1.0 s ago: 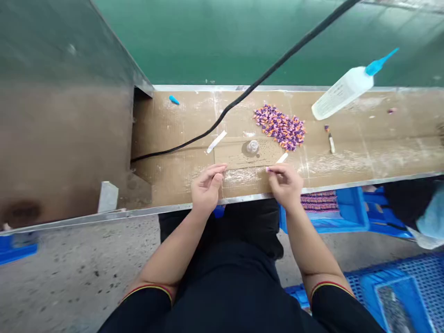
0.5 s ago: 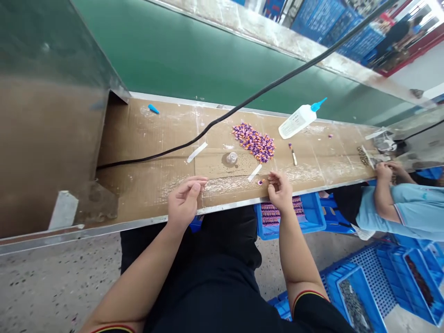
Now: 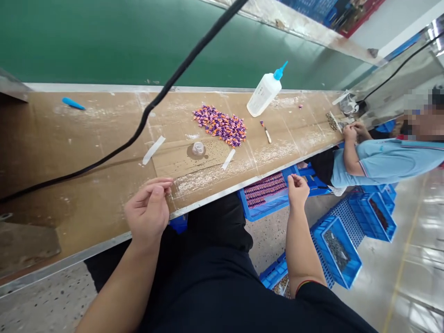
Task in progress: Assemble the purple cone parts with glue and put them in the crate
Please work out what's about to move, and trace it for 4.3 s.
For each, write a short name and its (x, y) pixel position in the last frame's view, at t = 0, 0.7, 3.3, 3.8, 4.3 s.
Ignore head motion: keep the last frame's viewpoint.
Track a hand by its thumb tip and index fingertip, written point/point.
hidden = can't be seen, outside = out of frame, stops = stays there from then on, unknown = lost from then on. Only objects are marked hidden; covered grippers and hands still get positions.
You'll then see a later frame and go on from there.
small purple cone part: hidden hidden (198, 122) (198, 141) (198, 144)
right hand: (284, 175)/(283, 176) (265, 201)/(269, 199) (199, 122)/(196, 122) (202, 143)/(197, 146) (200, 144)/(197, 147)

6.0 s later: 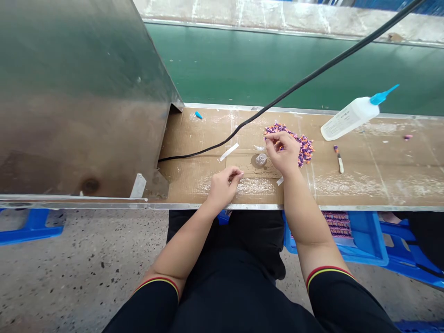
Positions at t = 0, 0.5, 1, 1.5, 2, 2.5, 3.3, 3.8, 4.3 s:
small purple cone part: (266, 138) (242, 175) (237, 177) (236, 177) (236, 176) (238, 175) (240, 177) (368, 226) hidden
small pink part: (241, 175) (234, 174) (233, 176) (233, 175) (235, 175) (236, 174) (238, 176) (365, 225) hidden
left hand: (242, 173)/(243, 176) (232, 172)/(232, 173) (231, 176)/(232, 176) (232, 175)/(233, 177) (234, 177)/(236, 177) (235, 179)/(238, 175) (227, 175)/(232, 172) (233, 175)/(236, 174) (235, 178)/(237, 178)
right hand: (267, 139)/(264, 139) (245, 175)/(242, 174) (237, 178)/(235, 177) (237, 178)/(234, 177) (237, 178)/(235, 178) (239, 178)/(237, 177) (241, 179)/(239, 179) (367, 224)/(366, 222) (318, 234)/(320, 234)

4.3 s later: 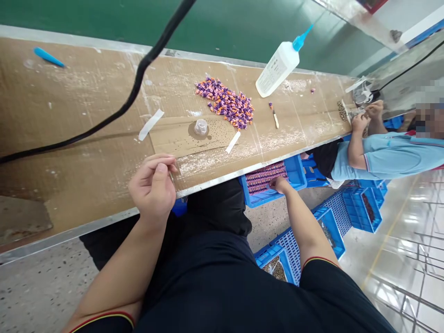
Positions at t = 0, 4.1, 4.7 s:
small purple cone part: hidden (209, 115) (219, 91)
small pink part: hidden (101, 244) (170, 156)
left hand: (167, 162)/(172, 160) (105, 236)/(86, 249) (171, 151)/(173, 151)
right hand: (268, 187)/(269, 186) (209, 116)/(205, 119) (219, 90)/(216, 90)

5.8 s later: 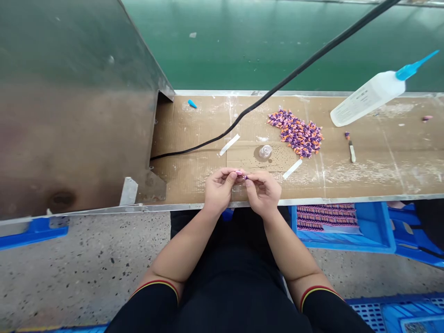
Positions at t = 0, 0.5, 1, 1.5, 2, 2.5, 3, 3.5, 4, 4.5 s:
small purple cone part: (246, 177) (245, 173) (244, 173) (245, 173) (246, 172) (248, 172) (248, 173) (244, 174) (246, 175) (399, 225)
small pink part: (240, 173) (241, 172) (242, 172) (243, 173) (244, 171) (246, 171) (246, 172) (242, 173) (244, 174) (394, 223)
left hand: (238, 171)/(237, 173) (239, 172)/(238, 173) (241, 173)/(241, 173) (244, 175)/(244, 174) (244, 177)/(245, 167) (245, 178)/(250, 169) (245, 179)/(250, 169) (243, 179)/(241, 172) (242, 178)/(241, 172) (243, 173)/(239, 172)
right hand: (248, 180)/(246, 179) (246, 175)/(242, 174) (246, 175)/(242, 175) (246, 176)/(243, 176) (247, 176)/(244, 174) (248, 176)/(246, 174) (250, 175)/(246, 176) (246, 177)/(243, 176) (247, 177)/(246, 177) (397, 225)/(392, 219)

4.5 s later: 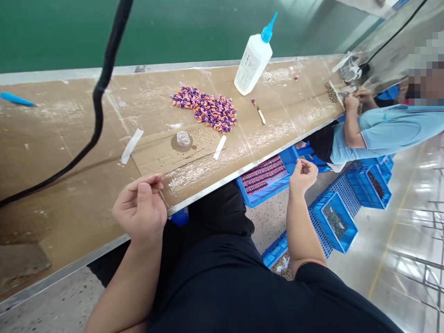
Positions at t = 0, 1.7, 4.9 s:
right hand: (299, 161)/(297, 158) (268, 184)/(270, 182) (178, 107)/(177, 110)

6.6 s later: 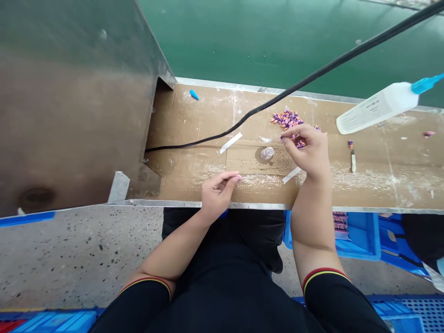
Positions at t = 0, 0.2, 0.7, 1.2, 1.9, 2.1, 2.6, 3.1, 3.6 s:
small purple cone part: (282, 138) (288, 145) (238, 177) (238, 178) (240, 178) (238, 179) (239, 178) (234, 177) (233, 175)
small pink part: (238, 177) (237, 177) (232, 174) stops
left hand: (239, 178)/(240, 174) (236, 177)/(238, 176) (229, 171)/(231, 171) (229, 173)/(230, 174) (233, 176)/(232, 174) (228, 174)/(228, 172) (229, 174)/(229, 175) stops
right hand: (285, 140)/(281, 139) (289, 147)/(287, 147) (240, 179)/(238, 177) (240, 181)/(237, 178) (242, 181)/(239, 179) (239, 181)/(236, 178) (239, 182)/(239, 178) (234, 179)/(232, 176) (234, 179)/(232, 177)

